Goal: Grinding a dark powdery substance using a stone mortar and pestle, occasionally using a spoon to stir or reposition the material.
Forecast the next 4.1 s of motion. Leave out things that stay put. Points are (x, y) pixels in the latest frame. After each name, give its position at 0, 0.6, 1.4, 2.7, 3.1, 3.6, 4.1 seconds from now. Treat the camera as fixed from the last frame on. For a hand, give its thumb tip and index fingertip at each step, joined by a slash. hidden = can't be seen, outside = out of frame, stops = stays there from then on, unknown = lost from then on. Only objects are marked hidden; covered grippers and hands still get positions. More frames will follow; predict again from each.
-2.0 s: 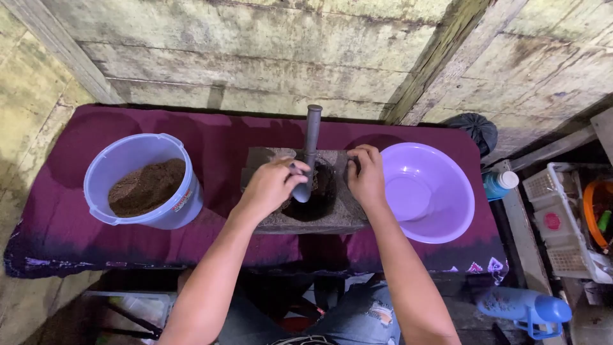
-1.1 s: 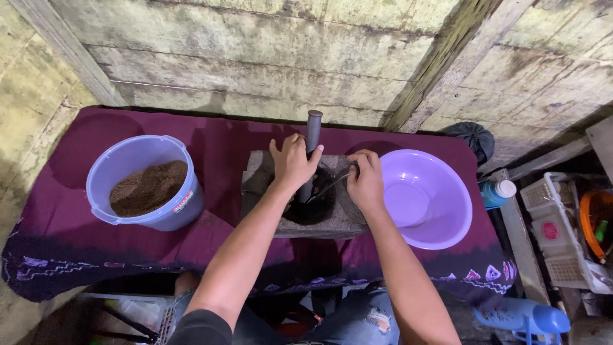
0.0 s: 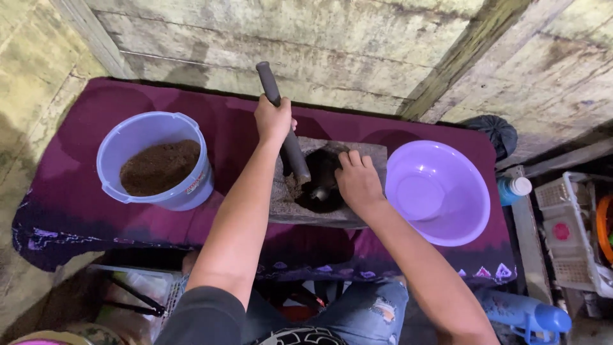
metal spoon: (337, 182) (338, 178) (342, 167) (336, 182) (333, 186) (337, 183) (340, 182)
left hand: (285, 98)/(281, 101) (284, 99)/(286, 97) (281, 90)/(282, 91) (293, 100)/(294, 98) stops
right hand: (343, 177)/(346, 179) (330, 172)/(322, 175) (347, 166)/(333, 159) (338, 185)/(336, 191) (332, 188)/(331, 200) (347, 186)/(340, 189) (353, 181)/(350, 187)

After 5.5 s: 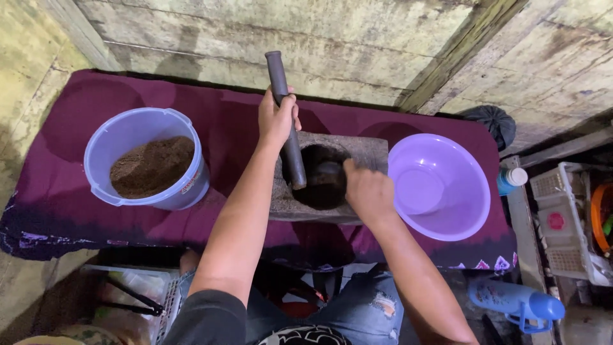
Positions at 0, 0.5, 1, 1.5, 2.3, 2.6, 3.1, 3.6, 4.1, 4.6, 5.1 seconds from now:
metal spoon: (343, 169) (335, 173) (339, 155) (328, 164) (329, 165) (327, 164) (325, 173) (330, 180) stops
left hand: (292, 96)/(293, 91) (291, 97)/(292, 92) (277, 81)/(279, 82) (280, 84)/(285, 91) (283, 86)/(284, 88) stops
right hand: (359, 177)/(351, 170) (350, 179)/(342, 172) (355, 172)/(348, 167) (344, 174)/(333, 162) (354, 173)/(336, 163) (353, 173)/(335, 162) (348, 176)/(327, 169) (335, 182)/(328, 177) stops

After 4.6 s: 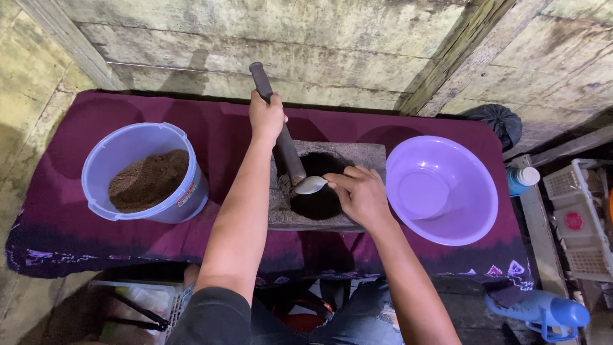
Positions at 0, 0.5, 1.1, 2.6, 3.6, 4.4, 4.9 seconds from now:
dark cylindrical pestle: (279, 127) (278, 128) (276, 127) (266, 121) (271, 121) stops
metal spoon: (325, 181) (326, 185) (328, 180) (333, 163) (330, 179) stops
left hand: (273, 97)/(271, 93) (274, 98)/(273, 96) (268, 98)/(254, 88) (246, 92)/(227, 87) (251, 92)/(236, 83) (256, 91)/(241, 85) (256, 91)/(241, 82)
right hand: (331, 182)/(326, 181) (331, 185)/(326, 185) (339, 182)/(331, 180) (346, 180)/(337, 167) (336, 182)/(330, 178) (337, 182)/(328, 179) (341, 183)/(326, 179)

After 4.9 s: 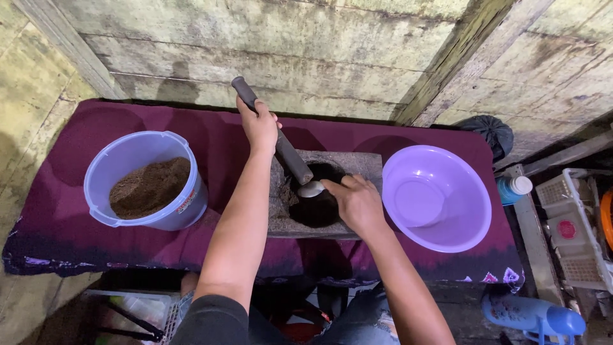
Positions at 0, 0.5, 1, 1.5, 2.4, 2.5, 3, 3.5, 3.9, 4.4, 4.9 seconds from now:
metal spoon: (325, 187) (324, 185) (325, 183) (326, 181) (329, 179) (326, 182) (328, 188) (327, 191) (327, 187) (328, 189) (339, 178)
right hand: (339, 190)/(324, 186) (339, 190)/(324, 183) (342, 187)/(324, 179) (342, 187)/(326, 179) (346, 184)/(328, 177) (343, 186)/(327, 180) (328, 189)/(330, 191) (328, 189)/(329, 195) (328, 185)/(330, 192) (327, 188)/(330, 192) (363, 196)/(353, 182)

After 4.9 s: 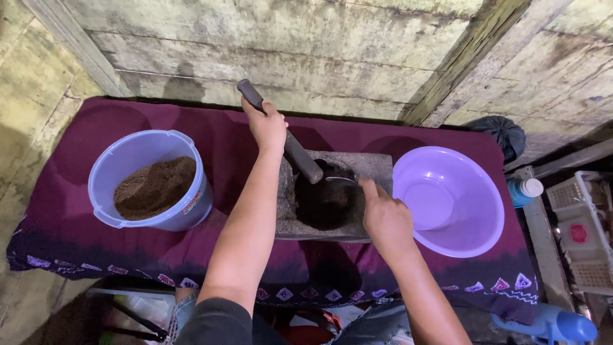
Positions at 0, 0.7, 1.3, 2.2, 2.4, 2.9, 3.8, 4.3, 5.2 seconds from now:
dark cylindrical pestle: (281, 133) (280, 134) (280, 134) (279, 133) (280, 133) (279, 131) (279, 128) (306, 160) (302, 199)
metal spoon: (349, 180) (338, 182) (339, 184) (338, 184) (338, 184) (335, 184) (359, 132) stops
left hand: (265, 104)/(246, 98) (263, 104)/(244, 97) (262, 104)/(244, 99) (263, 103)/(243, 97) (263, 103)/(244, 97) (264, 102)/(247, 95) (267, 96)/(252, 89) (323, 124)/(302, 96) (321, 181)/(318, 193)
right hand: (373, 199)/(363, 184) (357, 219)/(348, 184) (357, 222)/(349, 185) (355, 224)/(349, 187) (355, 223)/(349, 187) (357, 212)/(344, 182) (364, 135)/(363, 141) (363, 140)/(366, 145) (361, 140)/(365, 144)

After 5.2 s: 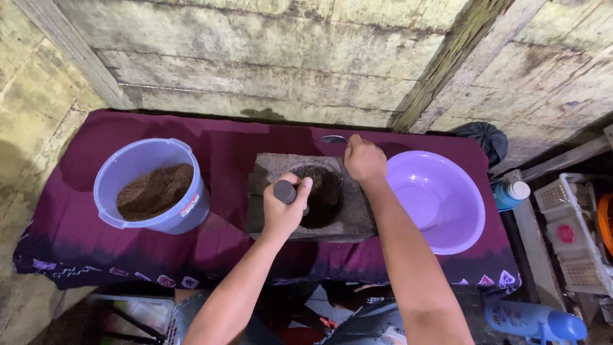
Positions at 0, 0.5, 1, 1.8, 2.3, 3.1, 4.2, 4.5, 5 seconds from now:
dark cylindrical pestle: (293, 199) (291, 190) (300, 197) (300, 208) (287, 209) (281, 189) (278, 170) stops
metal spoon: (346, 141) (341, 142) (343, 144) (344, 147) (344, 147) (336, 151) (329, 178) (329, 177) (331, 190)
left hand: (310, 182)/(308, 193) (302, 171)/(301, 187) (317, 175)/(312, 183) (312, 191)/(304, 210) (296, 189)/(295, 211) (287, 165)/(283, 186) (284, 147)/(281, 149) stops
right hand: (349, 146)/(354, 149) (346, 148)/(346, 150) (347, 150)/(349, 152) (346, 151)/(348, 154) (347, 150)/(349, 154) (351, 155)/(345, 155) (323, 179)/(320, 179) (346, 181)/(331, 177) (354, 193)/(340, 194)

